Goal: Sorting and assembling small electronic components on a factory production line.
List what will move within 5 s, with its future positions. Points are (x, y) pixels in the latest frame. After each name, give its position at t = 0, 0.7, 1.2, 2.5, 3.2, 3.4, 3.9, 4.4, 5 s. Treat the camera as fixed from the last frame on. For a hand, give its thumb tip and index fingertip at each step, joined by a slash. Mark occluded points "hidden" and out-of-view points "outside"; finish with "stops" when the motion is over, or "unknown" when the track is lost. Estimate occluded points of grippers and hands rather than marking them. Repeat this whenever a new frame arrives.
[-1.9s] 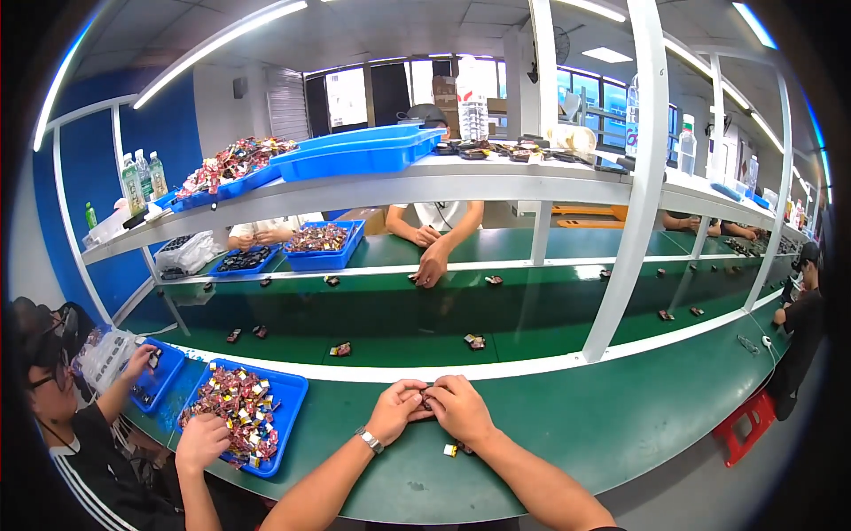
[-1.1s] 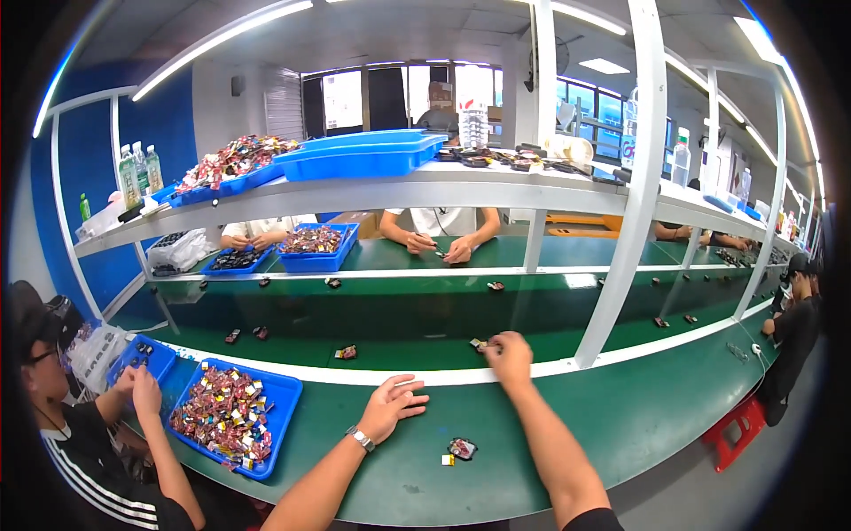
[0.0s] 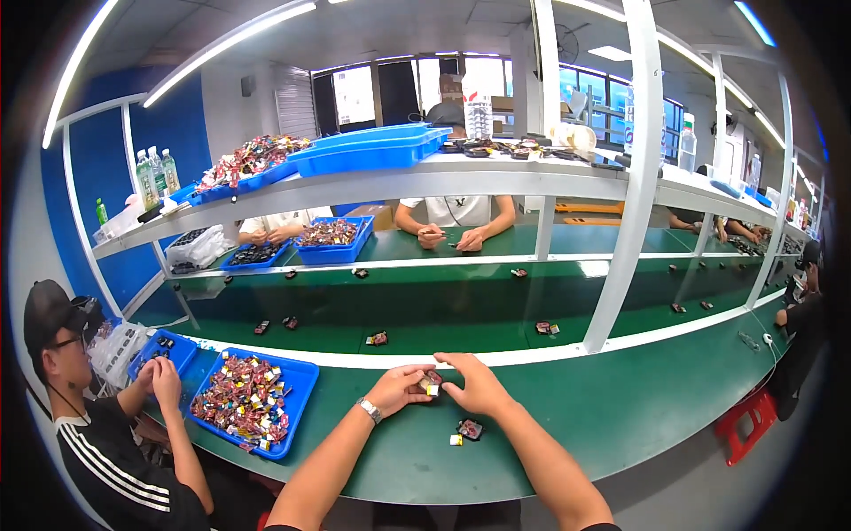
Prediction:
small black electronic module with battery: (431, 381) (423, 376) (423, 374) (423, 375) (420, 369) (420, 371) (418, 370) (420, 367) (440, 357)
right hand: (440, 390)/(437, 360) (438, 384)/(437, 379) (438, 387)/(438, 382) (433, 388)/(430, 381) (432, 386)/(427, 377) (435, 383)/(432, 374) (433, 381)/(434, 377) (432, 381)/(434, 374) (451, 362)/(456, 356)

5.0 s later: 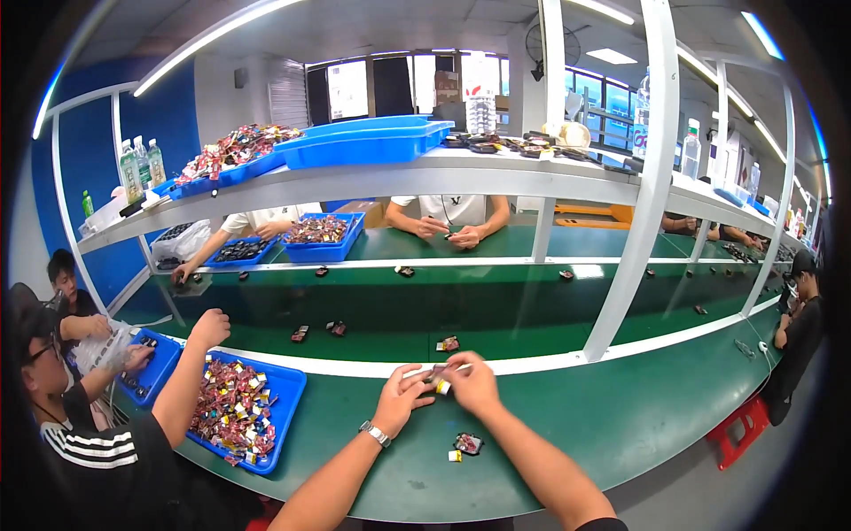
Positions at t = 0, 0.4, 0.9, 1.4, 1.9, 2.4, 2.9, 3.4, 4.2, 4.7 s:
small black electronic module with battery: (449, 374) (483, 362) (524, 345) stops
small black electronic module with battery: (447, 344) (447, 344) (464, 346) (434, 396) (425, 394) (431, 392) stops
right hand: (451, 369)/(456, 362) (493, 339)/(502, 326) (461, 355)/(475, 334) (447, 401)/(438, 373) (439, 397)/(431, 386) (439, 401)/(436, 395) (436, 401)/(435, 397) (432, 401)/(429, 394) stops

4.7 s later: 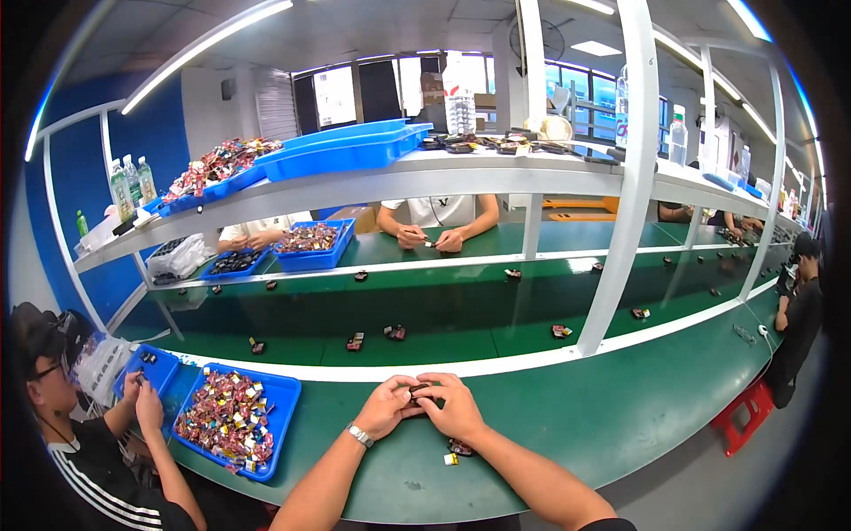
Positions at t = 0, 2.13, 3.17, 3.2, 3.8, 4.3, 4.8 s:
small black electronic module with battery: (418, 394) (408, 393) (408, 393) (408, 394) (411, 386) (455, 365) (499, 342)
small black electronic module with battery: (395, 332) (395, 332) (395, 332) (395, 332) (395, 332) (395, 332) (406, 352)
right hand: (423, 400)/(416, 393) (424, 399)/(420, 391) (421, 394)/(420, 391) (421, 394)/(420, 391) (417, 397)/(418, 383) (478, 337)/(488, 324) (459, 364)/(459, 334)

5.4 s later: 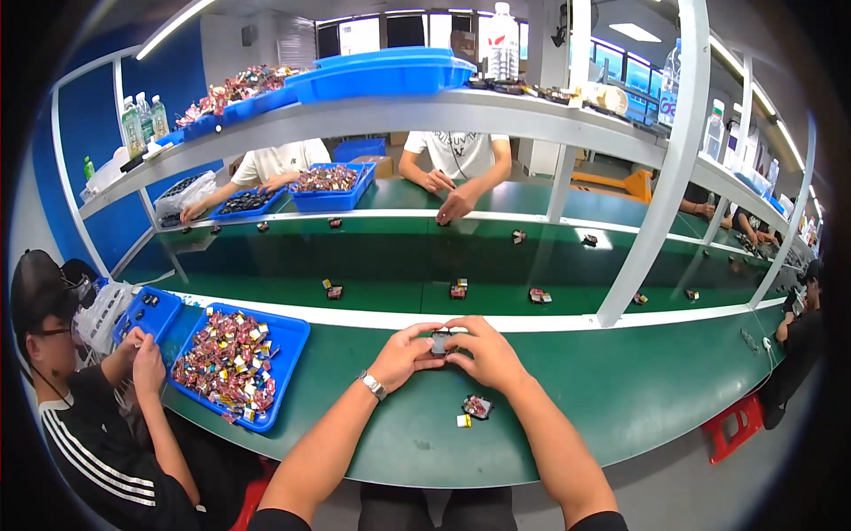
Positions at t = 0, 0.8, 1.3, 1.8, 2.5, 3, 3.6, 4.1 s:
right hand: (453, 358)/(451, 347) (448, 355)/(447, 350) (446, 351)/(445, 346) (442, 352)/(440, 345) (438, 353)/(434, 344) (437, 353)/(435, 345) (439, 353)/(435, 342) (444, 345)/(442, 336)

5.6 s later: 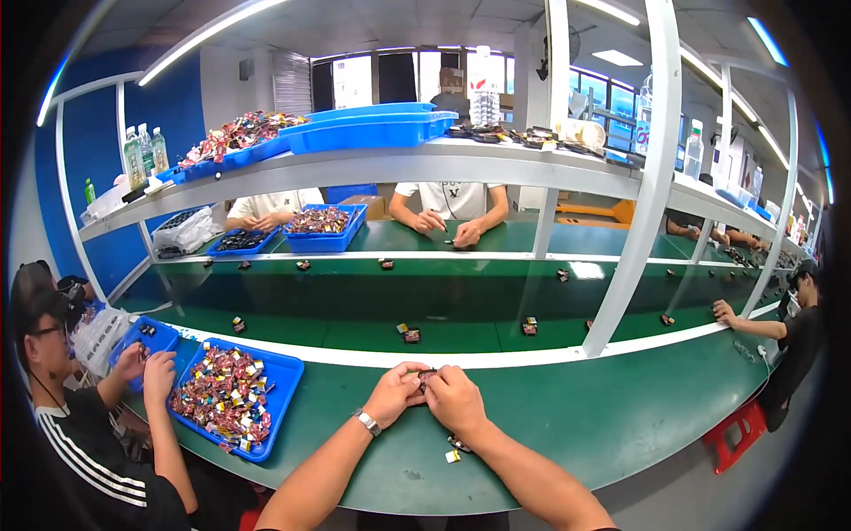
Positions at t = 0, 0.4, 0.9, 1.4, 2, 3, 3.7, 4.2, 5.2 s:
small black electronic module with battery: (425, 380) (425, 380) (428, 379) (569, 335) stops
small black electronic module with battery: (529, 327) (529, 327) (529, 327) (523, 326) (518, 325) (422, 380) (427, 382) (430, 386) (440, 388)
right hand: (430, 385)/(434, 387) (429, 386)/(431, 385) (423, 388)/(426, 376) (512, 326)/(529, 315) (521, 330)/(522, 321) (445, 384)/(447, 365) (437, 390)/(438, 379) (443, 394)/(441, 389) (435, 395)/(433, 389)

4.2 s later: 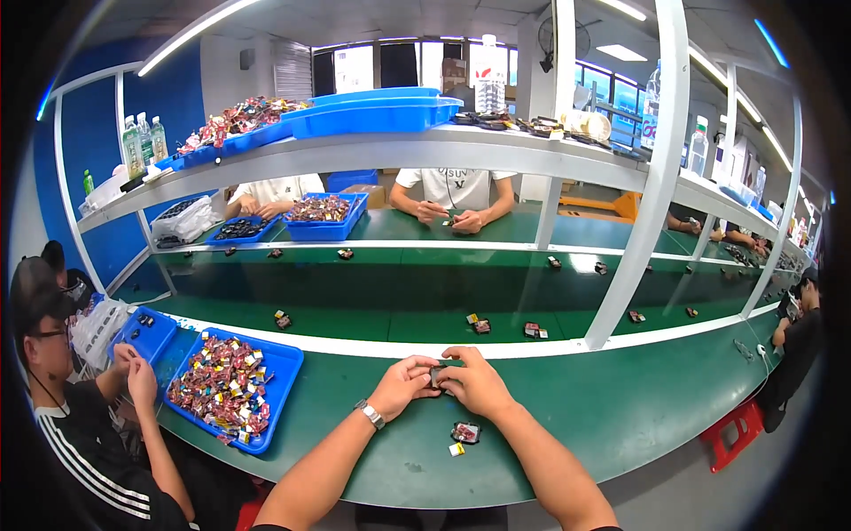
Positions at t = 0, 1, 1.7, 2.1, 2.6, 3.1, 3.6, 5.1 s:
small black electronic module with battery: (436, 377) (436, 379) (438, 377) (436, 370) (433, 375) (433, 374) (432, 377) (410, 355)
left hand: (429, 376)/(436, 364) (427, 379)/(434, 367) (426, 376)/(431, 365) (426, 375)/(429, 363) (425, 372)/(432, 362) (428, 373)/(434, 363) (427, 375)/(434, 365) (407, 360)/(414, 353)
right hand: (445, 385)/(443, 380) (437, 386)/(435, 380) (436, 385)/(433, 377) (432, 382)/(429, 374) (437, 378)/(438, 371) (438, 379)/(437, 372) (440, 381)/(438, 375) (422, 373)/(418, 355)

